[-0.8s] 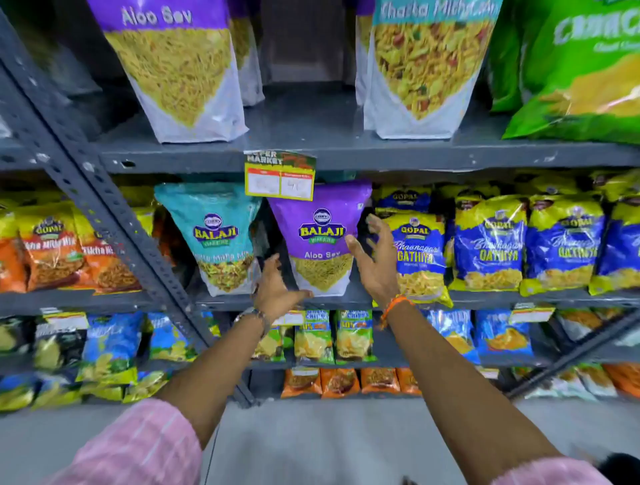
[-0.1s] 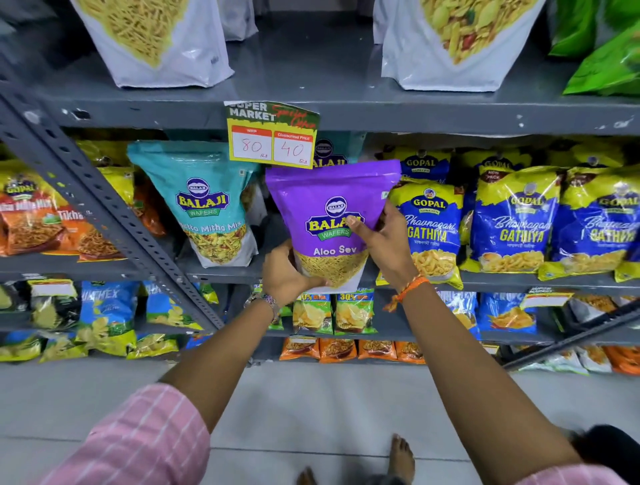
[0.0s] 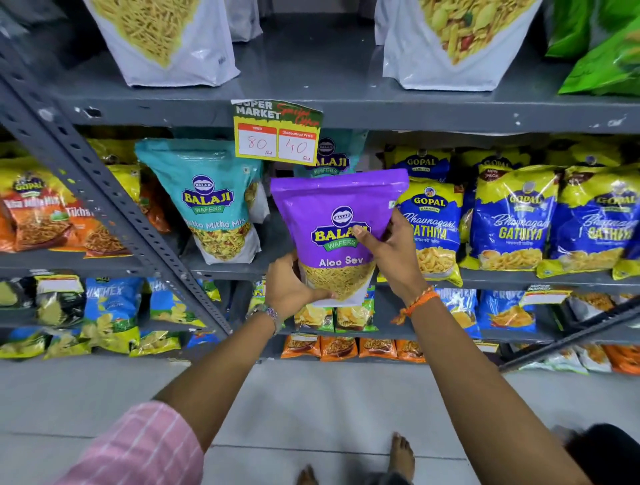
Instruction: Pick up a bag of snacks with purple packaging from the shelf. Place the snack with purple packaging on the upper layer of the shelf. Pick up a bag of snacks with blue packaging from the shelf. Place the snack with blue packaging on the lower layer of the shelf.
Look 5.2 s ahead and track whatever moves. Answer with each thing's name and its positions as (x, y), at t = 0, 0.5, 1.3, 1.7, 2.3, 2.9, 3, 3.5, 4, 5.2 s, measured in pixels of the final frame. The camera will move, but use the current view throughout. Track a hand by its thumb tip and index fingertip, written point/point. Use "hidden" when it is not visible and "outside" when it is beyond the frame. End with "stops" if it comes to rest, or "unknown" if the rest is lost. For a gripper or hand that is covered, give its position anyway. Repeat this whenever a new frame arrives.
purple Balaji Aloo Sev bag: (339, 245) (361, 211) outside outside outside stops
teal Balaji Khatta Mitha Mix bag: (465, 15) (465, 15) (465, 15) (465, 15) outside outside outside (420, 214) (339, 241) (325, 209)
left hand: (339, 295)/(313, 265) (346, 306)/(312, 247) (301, 34)/outside (302, 23)/outside (469, 54)/outside (567, 62)/(486, 2) (577, 78)/(497, 10) (415, 318)/(369, 240) (350, 300)/(319, 264) (335, 253)/(305, 223)
right hand: (355, 230)/(368, 213) (399, 180)/(415, 143) outside outside outside outside outside (455, 202)/(476, 153) (356, 228)/(365, 201) (339, 203)/(352, 179)

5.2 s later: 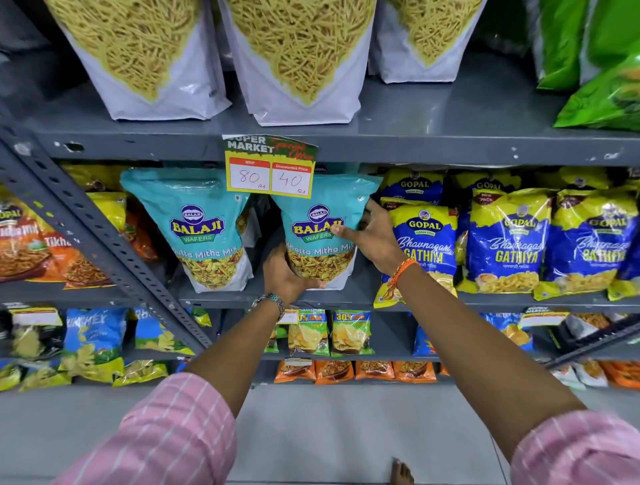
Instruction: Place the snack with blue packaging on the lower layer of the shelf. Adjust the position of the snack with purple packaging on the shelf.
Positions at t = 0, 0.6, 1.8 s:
purple Balaji Aloo Sev bag: (298, 20) (298, 20) outside
left hand: (330, 280)/(299, 248) (227, 211)/(187, 176) (460, 67)/(372, 4)
right hand: (335, 230)/(346, 205) (405, 175)/(458, 136) outside

